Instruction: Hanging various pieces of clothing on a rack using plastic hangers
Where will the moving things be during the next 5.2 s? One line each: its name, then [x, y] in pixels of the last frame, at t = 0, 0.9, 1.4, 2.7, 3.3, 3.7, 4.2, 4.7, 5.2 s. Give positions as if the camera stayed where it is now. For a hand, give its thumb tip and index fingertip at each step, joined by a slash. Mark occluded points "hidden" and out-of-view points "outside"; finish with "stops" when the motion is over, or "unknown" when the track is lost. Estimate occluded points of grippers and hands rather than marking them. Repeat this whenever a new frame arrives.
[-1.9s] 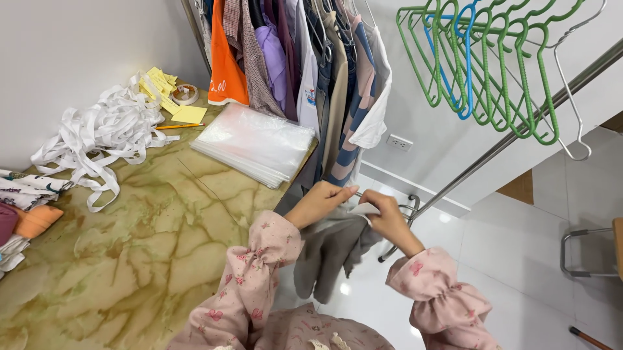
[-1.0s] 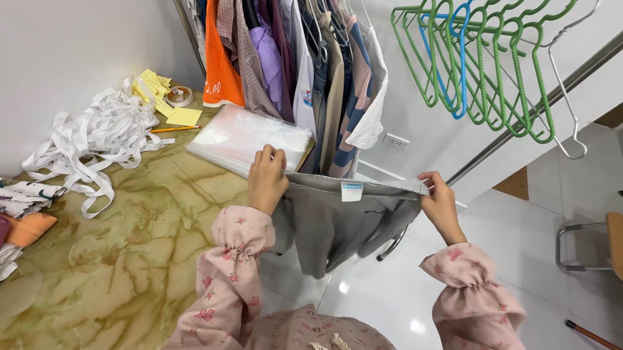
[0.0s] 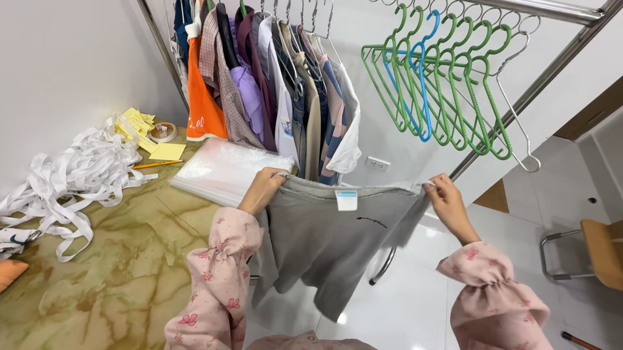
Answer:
grey T-shirt: [336, 238] [400, 165] [361, 144] [353, 210] [374, 192] [360, 202] [385, 210] [405, 206] [392, 212]
silver metal hanger: [508, 109] [508, 109] [506, 95] [434, 181] [385, 180] [379, 204] [378, 198] [376, 187] [368, 188]
left hand: [284, 182]/[282, 189] [359, 135]/[358, 143] [347, 129]/[345, 136] [346, 192]/[341, 199] [356, 190]/[354, 197] [301, 165]/[302, 175] [340, 195]/[336, 194] [329, 188]/[325, 192] [331, 185]/[324, 188]
right hand: [426, 184]/[423, 189] [503, 144]/[523, 129] [510, 125]/[506, 131] [461, 185]/[450, 210] [395, 183]/[397, 211] [394, 198]/[409, 222] [385, 194]/[397, 209] [423, 203]/[419, 184] [440, 214]/[435, 204]

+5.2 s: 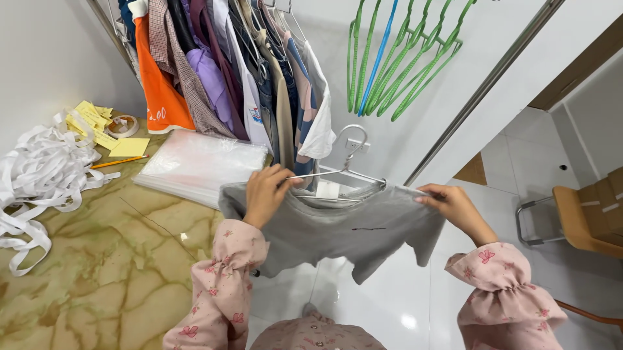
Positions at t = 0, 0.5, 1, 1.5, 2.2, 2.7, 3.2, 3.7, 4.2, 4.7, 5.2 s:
grey T-shirt: [336, 233] [355, 240] [405, 237] [351, 174] [319, 91] [324, 100] [326, 105] stops
silver metal hanger: [341, 180] [359, 177] [366, 164] [354, 98] [311, 17] [305, 24] stops
left hand: [300, 180]/[294, 182] [319, 168]/[313, 171] [336, 133]/[337, 120] [305, 129]/[302, 119] [316, 113]/[314, 104] [302, 108]/[310, 98] [297, 165]/[303, 155] [179, 200]/[181, 192] outside outside outside
right hand: [417, 201]/[411, 192] [419, 206]/[420, 215] [401, 191]/[401, 187] [367, 147]/[365, 138] [320, 64]/[323, 55] [335, 114]/[339, 103] [354, 152]/[357, 143] [292, 153]/[289, 150] [99, 202]/[95, 198] [14, 254]/[10, 249] [36, 256]/[35, 249]

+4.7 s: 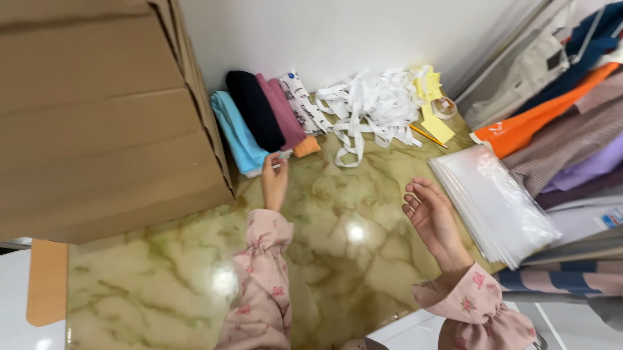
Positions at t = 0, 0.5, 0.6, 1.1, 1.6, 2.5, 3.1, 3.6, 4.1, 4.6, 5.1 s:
black printed T-shirt: [255, 109] [255, 109] [254, 112] [352, 158] [599, 277] outside outside outside outside outside outside
left hand: [283, 160]/[279, 154] [276, 138]/[262, 148] [273, 140]/[265, 148] [350, 148]/[342, 156] [566, 298]/[548, 289] outside outside outside outside outside outside
right hand: [417, 187]/[415, 180] [400, 186]/[400, 179] [403, 188]/[403, 181] [411, 186]/[385, 190] [608, 274]/[563, 262] outside outside outside outside outside outside

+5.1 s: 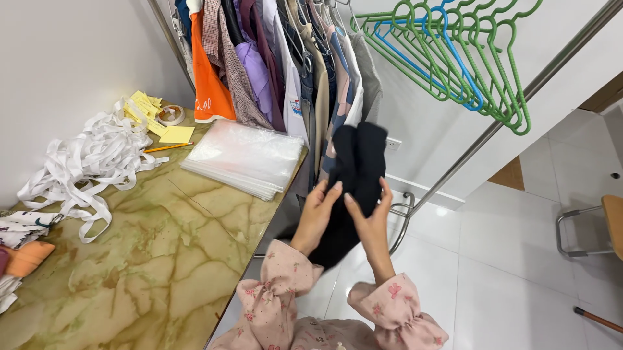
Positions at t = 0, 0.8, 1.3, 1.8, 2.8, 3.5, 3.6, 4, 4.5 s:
black printed T-shirt: [352, 190] [329, 202] [319, 201] [328, 205] [357, 205] [348, 191] [356, 193] [362, 201] [352, 192]
left hand: [338, 178]/[340, 184] [295, 163]/[304, 163] [283, 159]/[292, 158] [249, 158]/[258, 155] [359, 204]/[346, 202] [360, 220]/[359, 211] [358, 216]/[347, 207] [368, 222]/[348, 216] [353, 219]/[359, 220]
right hand: [352, 194]/[384, 179] [372, 206]/[350, 202] [343, 210]/[376, 192] [398, 200]/[391, 203] [377, 182]/[371, 174] [369, 195]/[354, 202] [378, 188]/[353, 194] [389, 189]/[355, 191] [370, 192]/[352, 196]

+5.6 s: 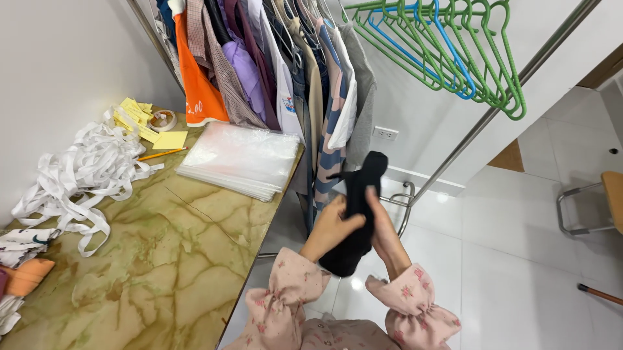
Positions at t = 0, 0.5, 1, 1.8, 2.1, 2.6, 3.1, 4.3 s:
black printed T-shirt: [358, 214] [347, 235] [356, 241] [345, 196] [352, 187] [307, 175] [293, 146] [319, 230]
green plastic hanger: [392, 39] [392, 39] [392, 39] [392, 39] [392, 39] [392, 39] [404, 9] [460, 121]
left hand: [370, 215]/[362, 216] [353, 191]/[361, 186] [345, 208]/[338, 179] [322, 151]/[324, 159] [314, 130]/[316, 137] [310, 102]/[312, 106] [294, 79]/[299, 83] [350, 172]/[346, 181]
right hand: [373, 186]/[355, 185] [354, 203]/[357, 190] [368, 213]/[364, 196] [418, 184]/[404, 174] [422, 154]/[407, 152] [414, 80]/[419, 68] [416, 61]/[412, 58] [451, 161]/[422, 176]

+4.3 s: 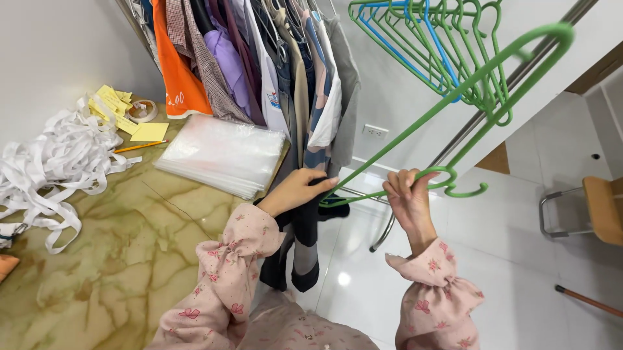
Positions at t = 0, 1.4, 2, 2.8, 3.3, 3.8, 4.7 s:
black printed T-shirt: [300, 238] [332, 231] [323, 245] [344, 238] [337, 238] [328, 240] [340, 243]
green plastic hanger: [448, 131] [369, 169] [369, 173] [367, 168] [364, 177] [363, 184] [370, 179]
left hand: [333, 179]/[329, 188] [281, 165]/[280, 162] [260, 149]/[260, 158] [287, 180]/[283, 189] [294, 180]/[291, 193] [299, 181]/[300, 192] [318, 180]/[320, 184]
right hand: [437, 172]/[407, 186] [387, 182]/[393, 206] [395, 188]/[391, 204] [398, 158]/[391, 181] [399, 161]/[385, 177] [388, 162]/[397, 183] [386, 157]/[399, 175]

